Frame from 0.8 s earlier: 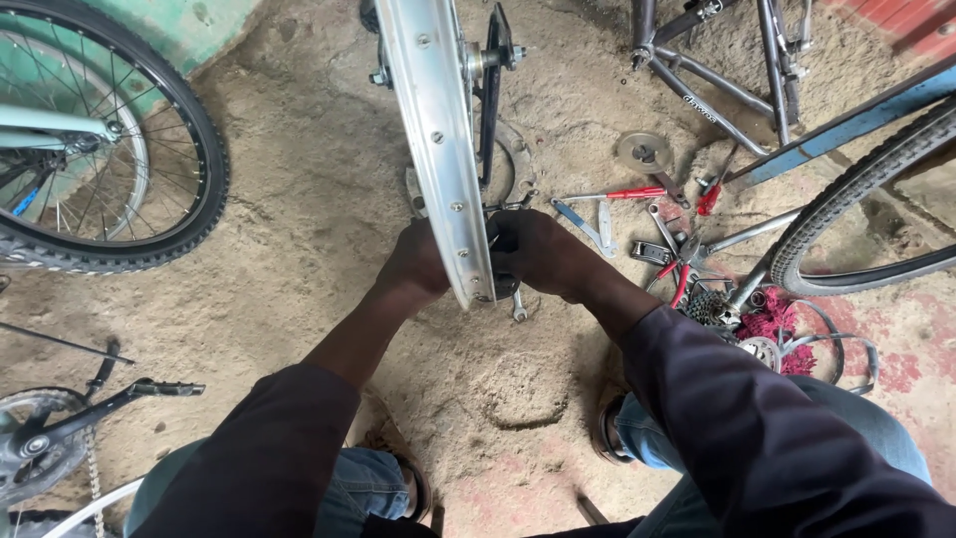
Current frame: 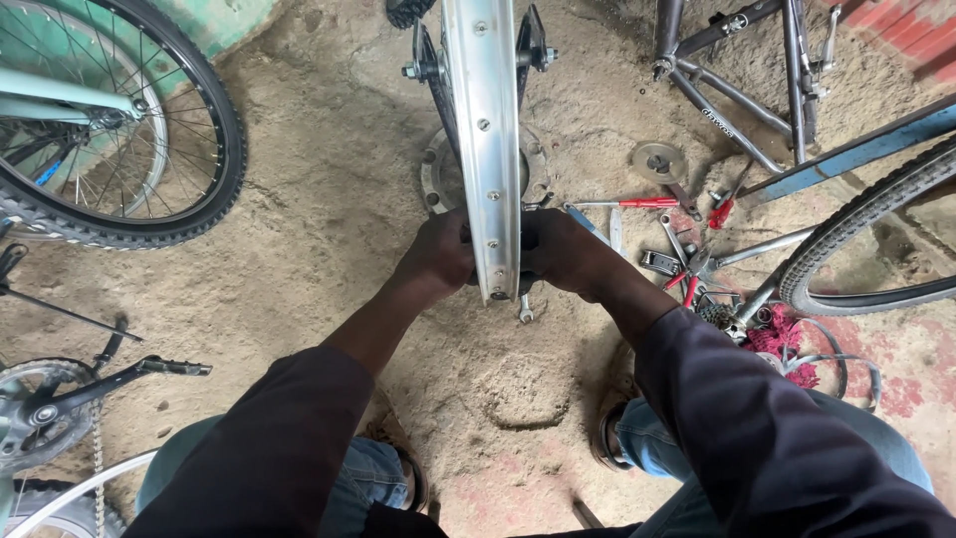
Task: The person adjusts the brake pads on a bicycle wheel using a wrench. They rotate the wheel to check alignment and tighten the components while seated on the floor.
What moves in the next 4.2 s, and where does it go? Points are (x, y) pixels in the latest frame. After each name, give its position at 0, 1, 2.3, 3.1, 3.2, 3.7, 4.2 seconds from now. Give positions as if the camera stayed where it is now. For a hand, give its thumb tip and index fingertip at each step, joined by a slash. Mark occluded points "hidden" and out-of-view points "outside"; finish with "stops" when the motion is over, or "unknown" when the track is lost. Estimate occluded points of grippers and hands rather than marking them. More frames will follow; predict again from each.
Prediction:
silver bicycle wheel without tire: (484, 112) (490, 109) (509, 97) (517, 98) (517, 97) (519, 97) (518, 82)
left hand: (492, 238)/(483, 237) (497, 231)/(487, 234) (436, 161)/(460, 205) (415, 142)/(448, 174) (415, 145)/(449, 176) (419, 150)/(450, 182) (479, 271)/(472, 215)
right hand: (503, 258)/(500, 248) (502, 246)/(508, 235) (505, 256)/(511, 246) (500, 273)/(514, 256) (499, 275)/(515, 256) (494, 283)/(513, 258) (486, 296)/(508, 262)

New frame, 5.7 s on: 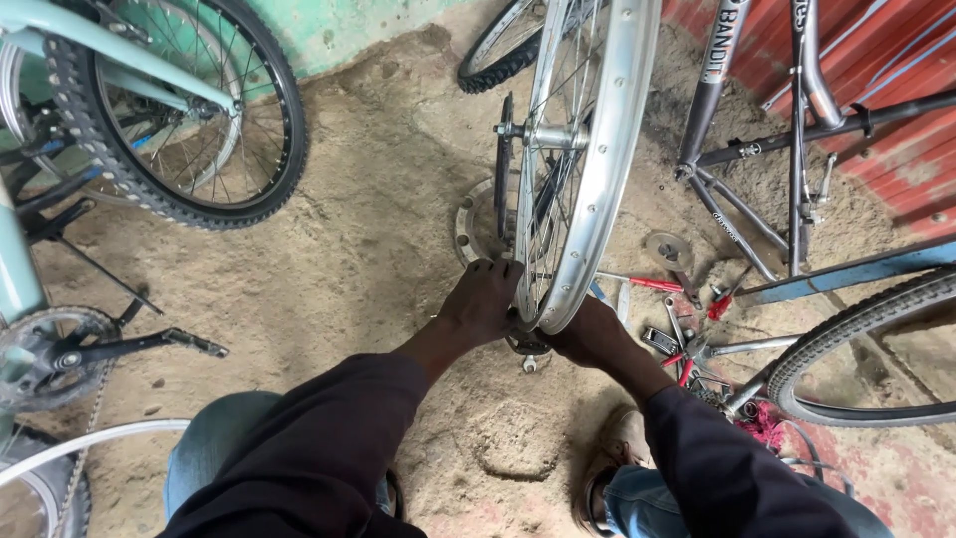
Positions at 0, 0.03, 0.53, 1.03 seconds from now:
silver bicycle wheel without tire: (578, 154) (578, 155) (541, 151) (476, 138)
right hand: (529, 327)/(548, 315) (532, 327)/(551, 316) (559, 341)/(561, 344) (521, 315)/(521, 317)

